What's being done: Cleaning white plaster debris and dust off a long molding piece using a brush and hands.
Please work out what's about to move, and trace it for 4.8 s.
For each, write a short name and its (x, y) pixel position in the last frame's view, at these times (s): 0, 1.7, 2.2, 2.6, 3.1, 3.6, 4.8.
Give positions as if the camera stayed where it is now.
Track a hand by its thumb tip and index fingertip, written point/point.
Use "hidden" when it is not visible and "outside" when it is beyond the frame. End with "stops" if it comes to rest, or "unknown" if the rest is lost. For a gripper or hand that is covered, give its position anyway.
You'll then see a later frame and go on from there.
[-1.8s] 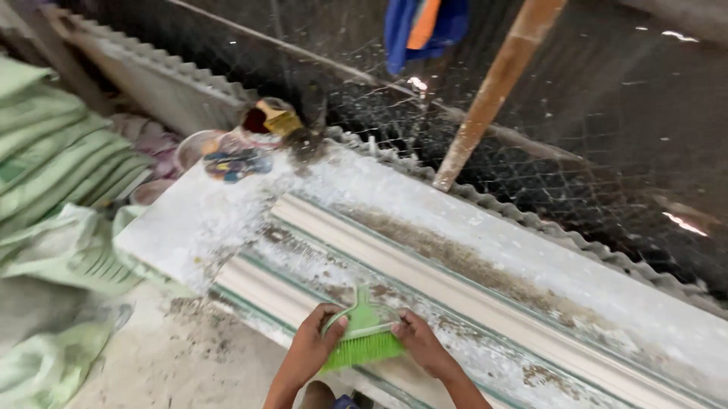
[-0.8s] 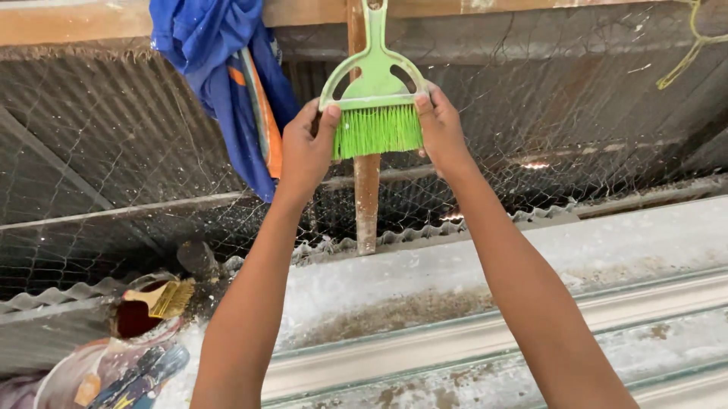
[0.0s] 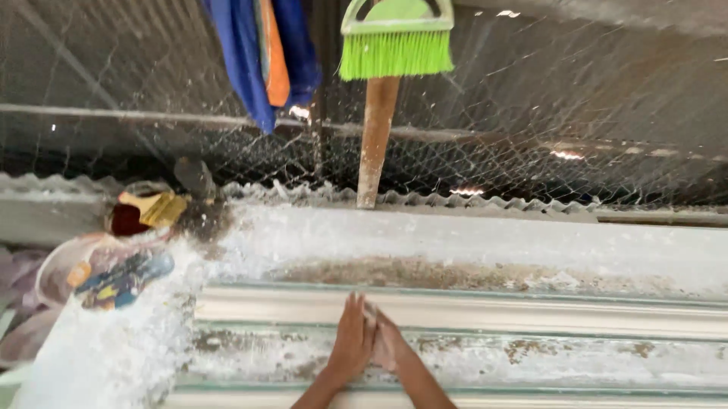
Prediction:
long gray-green cornice mold: (512, 392) outside outside outside outside outside outside
long white plaster cornice: (512, 403) (396, 408) (404, 407) (396, 407) (395, 404) (452, 405) outside
right hand: (375, 302)/(366, 303) outside outside outside (408, 393)/outside outside outside

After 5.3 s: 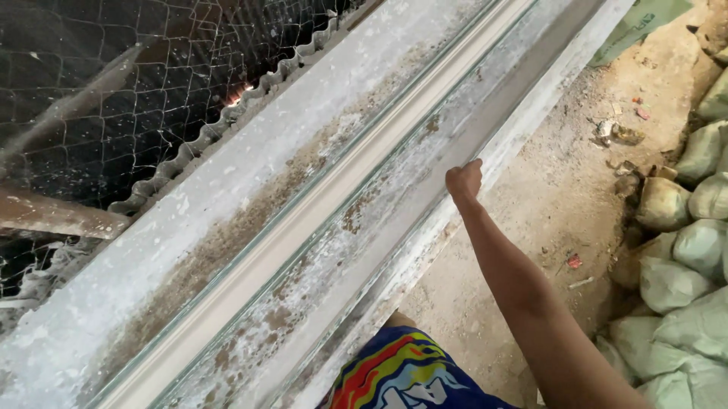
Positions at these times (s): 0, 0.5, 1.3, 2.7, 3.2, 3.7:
long gray-green cornice mold: (427, 218) (379, 237) (330, 320) (427, 249) stops
long gray-green cornice mold: (324, 191) (324, 191) (324, 191) (317, 244) (314, 247) (306, 247)
right hand: (455, 166)/(467, 162) (398, 133)/(422, 116) (259, 318)/(269, 311) (294, 276)/(301, 275) (286, 278)/(309, 276) (278, 276)/(293, 278)

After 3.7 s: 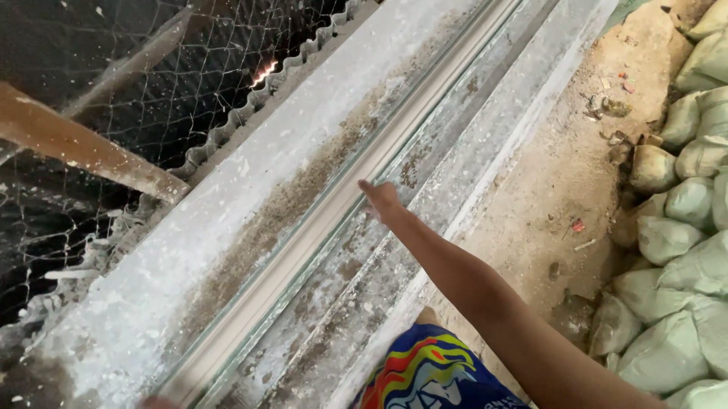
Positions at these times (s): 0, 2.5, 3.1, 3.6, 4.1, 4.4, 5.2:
long gray-green cornice mold: (438, 210) (438, 210) (438, 210) (438, 210) (438, 210) (438, 210) (461, 204)
long gray-green cornice mold: (355, 187) (442, 101) (421, 133) (415, 117) (371, 141) (383, 149) (399, 153)
right hand: (360, 183)/(369, 190) (477, 42)/(486, 40) (451, 52)/(474, 42) (441, 41)/(465, 27) (430, 104)/(427, 88) (430, 164)/(418, 151) (387, 239)/(395, 233)

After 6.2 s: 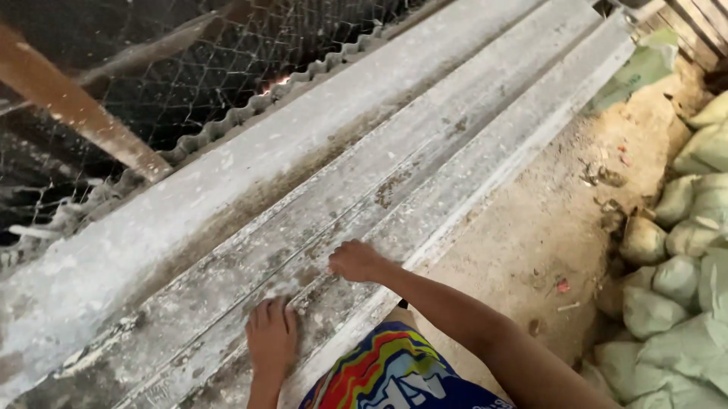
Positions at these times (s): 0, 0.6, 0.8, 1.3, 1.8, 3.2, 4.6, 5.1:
long gray-green cornice mold: (392, 244) (388, 236) (393, 237) (394, 237) (391, 238) (395, 236) (408, 231) (406, 231)
left hand: (293, 309)/(284, 297) (288, 310)/(272, 288) (290, 308)/(273, 288) (293, 308)/(277, 288) (293, 309)/(278, 289) (289, 308)/(284, 288) (312, 307)/(297, 310) (309, 306)/(297, 304)
right hand: (332, 270)/(339, 266) (385, 245)/(397, 227) (411, 255)/(413, 255) (395, 252)/(391, 255) (395, 256)/(392, 260) (403, 254)/(398, 258) (404, 263)/(405, 275) (403, 262)/(402, 273)

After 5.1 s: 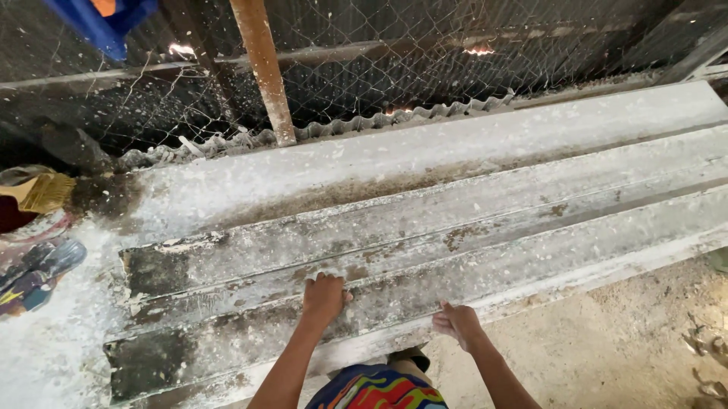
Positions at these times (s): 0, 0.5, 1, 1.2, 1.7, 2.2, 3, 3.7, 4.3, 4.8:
long gray-green cornice mold: (455, 281) (466, 268) (468, 266) (479, 267) (465, 273) (474, 267) (479, 266) (477, 210) (461, 212) (454, 214)
left hand: (348, 296)/(340, 290) (345, 290)/(330, 269) (344, 295)/(327, 271) (352, 294)/(340, 277) (402, 282)/(388, 276) (439, 269)/(426, 260) (443, 254)/(433, 252) (427, 193)/(417, 193) (412, 184)/(401, 197) (402, 185)/(393, 200)
right hand: (444, 302)/(439, 313) (448, 291)/(442, 292) (445, 299)/(440, 300) (449, 295)/(446, 300) (541, 279)/(532, 283) (552, 261)/(557, 252) (571, 256)/(561, 252) (562, 199)/(564, 201) (541, 204)/(533, 203) (540, 207)/(531, 214)

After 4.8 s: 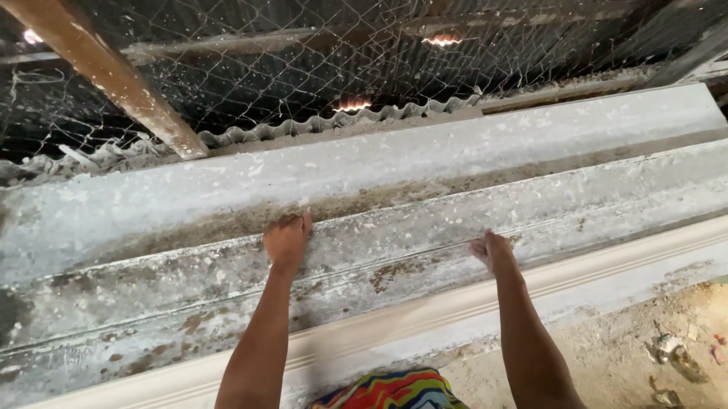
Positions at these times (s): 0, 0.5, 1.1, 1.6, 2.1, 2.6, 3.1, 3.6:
long gray-green cornice mold: (392, 231) (393, 235) (373, 225) stops
long white plaster cornice: (427, 315) (427, 315) (386, 309) (388, 314) (383, 333) (385, 341) (389, 340) (385, 346)
left hand: (307, 211)/(298, 227) (303, 232)/(298, 228) (247, 352)/(228, 330) (226, 357)/(212, 349) (132, 398)/(122, 393) (192, 399)/(187, 391) (184, 408)/(185, 397) outside
right hand: (488, 229)/(479, 235) (484, 230)/(478, 239) (444, 275)/(450, 261) (518, 272)/(519, 258) (470, 299)/(474, 291) (468, 313)/(470, 302) (532, 292)/(532, 280) (550, 292)/(550, 285)

